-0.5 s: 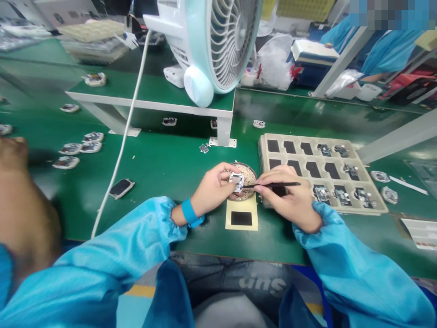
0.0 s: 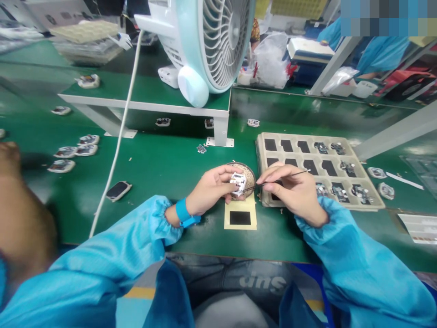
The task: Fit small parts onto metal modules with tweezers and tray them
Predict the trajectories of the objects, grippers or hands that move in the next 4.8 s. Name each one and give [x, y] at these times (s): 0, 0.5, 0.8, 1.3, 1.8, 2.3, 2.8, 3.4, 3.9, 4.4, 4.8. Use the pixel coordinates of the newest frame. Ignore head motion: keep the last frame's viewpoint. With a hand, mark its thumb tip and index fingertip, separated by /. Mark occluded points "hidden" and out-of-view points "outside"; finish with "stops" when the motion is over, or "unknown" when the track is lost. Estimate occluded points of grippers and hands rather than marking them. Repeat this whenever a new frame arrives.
white module housing: [238, 184] [239, 186] [240, 188] [241, 187] [237, 183] [233, 180] [237, 197] [236, 197] [234, 180] [239, 176] [240, 176]
black tweezers: [274, 179] [264, 184] [272, 186] [275, 187] [334, 135] [303, 153] [263, 177] [267, 172] [274, 171] [262, 180] [262, 177]
small circuit board: [321, 148] [321, 148] [321, 148] [321, 148] [321, 142] [322, 137] [247, 176] [245, 181] [247, 171] [239, 174] [239, 175]
left hand: [244, 187]/[241, 173] [244, 186]/[244, 173] [246, 190]/[247, 176] [246, 189]/[249, 175] [248, 189]/[245, 178] [240, 173]/[236, 175] [246, 179]/[243, 187] [246, 183]/[243, 190] [234, 167]/[240, 169] [238, 180]/[243, 166] [243, 188]/[243, 166]
right hand: [262, 186]/[268, 183] [259, 190]/[262, 188] [260, 188]/[259, 188] [262, 187]/[260, 189] [324, 135]/[320, 141] [315, 140]/[320, 140] [245, 182]/[241, 171] [248, 178]/[247, 175] [251, 175]/[253, 183] [243, 180]/[251, 193] [245, 179]/[253, 192]

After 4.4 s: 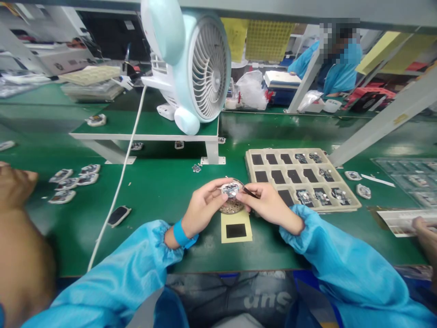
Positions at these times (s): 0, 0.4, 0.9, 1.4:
right hand: [234, 194]/[243, 205] [236, 193]/[244, 203] [236, 193]/[246, 201] [236, 195]/[238, 185]

